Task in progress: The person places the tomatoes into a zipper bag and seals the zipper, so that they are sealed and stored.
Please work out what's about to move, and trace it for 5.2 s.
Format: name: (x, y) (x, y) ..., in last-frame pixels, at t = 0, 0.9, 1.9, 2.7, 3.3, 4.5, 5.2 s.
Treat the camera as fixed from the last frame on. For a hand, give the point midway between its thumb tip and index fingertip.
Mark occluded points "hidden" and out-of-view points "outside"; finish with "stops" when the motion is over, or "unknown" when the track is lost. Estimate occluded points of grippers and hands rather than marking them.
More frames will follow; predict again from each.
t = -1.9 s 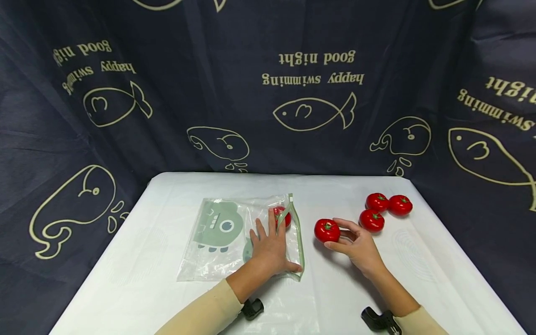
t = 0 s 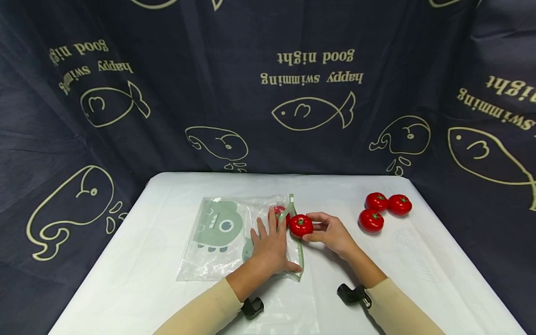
red tomato: (301, 226) (293, 222) (287, 219) (283, 218) stops
red tomato: (279, 216) (272, 213) (263, 211) (260, 209) stops
right hand: (306, 228) (299, 224) (295, 221) (294, 218) (301, 220) (348, 222) (376, 220)

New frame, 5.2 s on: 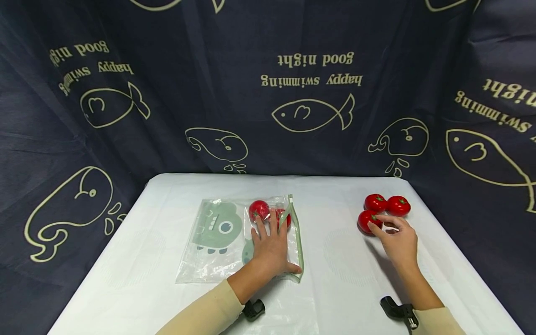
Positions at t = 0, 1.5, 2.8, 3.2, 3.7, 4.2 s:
red tomato: (369, 222) (370, 222) (356, 226) (346, 227) (333, 229) (322, 228)
right hand: (376, 221) (372, 222) (358, 225) (350, 228) (336, 231) (327, 230)

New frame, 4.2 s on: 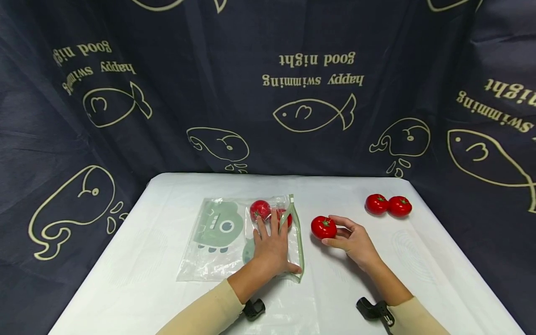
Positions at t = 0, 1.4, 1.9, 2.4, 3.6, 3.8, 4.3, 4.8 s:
red tomato: (282, 220) (282, 220) (282, 220) (275, 218) (265, 219) (262, 219) (256, 219) (256, 218)
red tomato: (323, 228) (303, 228) (302, 227) (298, 225) (290, 224) (287, 224) (280, 221) (279, 220)
red tomato: (260, 210) (260, 210) (260, 210) (256, 208) (244, 210) (234, 218) stops
right hand: (328, 230) (308, 230) (306, 227) (304, 227) (296, 227) (296, 227) (294, 224) (299, 224)

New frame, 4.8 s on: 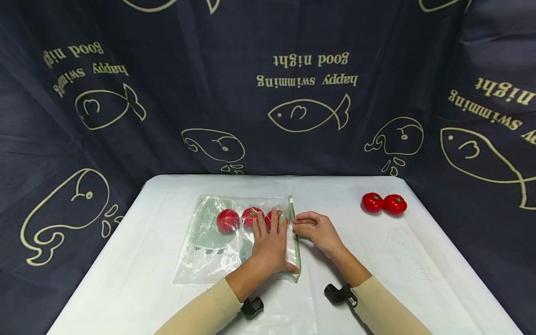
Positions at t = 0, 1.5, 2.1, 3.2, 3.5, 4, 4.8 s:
right hand: (296, 224) (363, 210) (390, 202) (398, 197) stops

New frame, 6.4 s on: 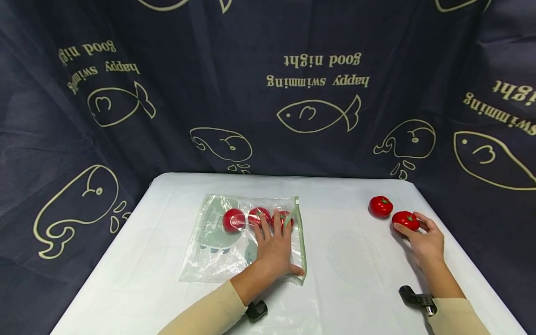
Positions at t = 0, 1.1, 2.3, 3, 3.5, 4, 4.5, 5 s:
red tomato: (405, 222) (376, 233) (343, 239) (322, 238) (313, 234) (305, 232) (302, 230) (297, 229)
right hand: (408, 216) (378, 232) (346, 241) (325, 240) (316, 235) (310, 233) (306, 231) (302, 231)

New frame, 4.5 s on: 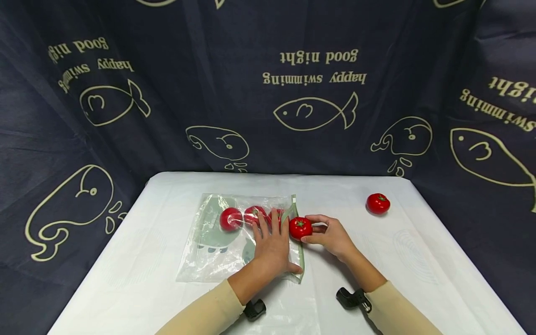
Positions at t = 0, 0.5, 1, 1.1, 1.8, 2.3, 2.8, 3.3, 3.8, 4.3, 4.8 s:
red tomato: (255, 217) (251, 214) (247, 212) (247, 212) (245, 210) stops
red tomato: (277, 220) (272, 220) (268, 220) (268, 220) (263, 220) (258, 222) stops
red tomato: (300, 228) (295, 227) (291, 228) (290, 227) (287, 227) (282, 228) stops
right hand: (304, 229) (300, 229) (296, 229) (295, 229) (295, 230) (296, 226) (297, 228) (315, 221) (338, 213) (365, 205) (388, 198)

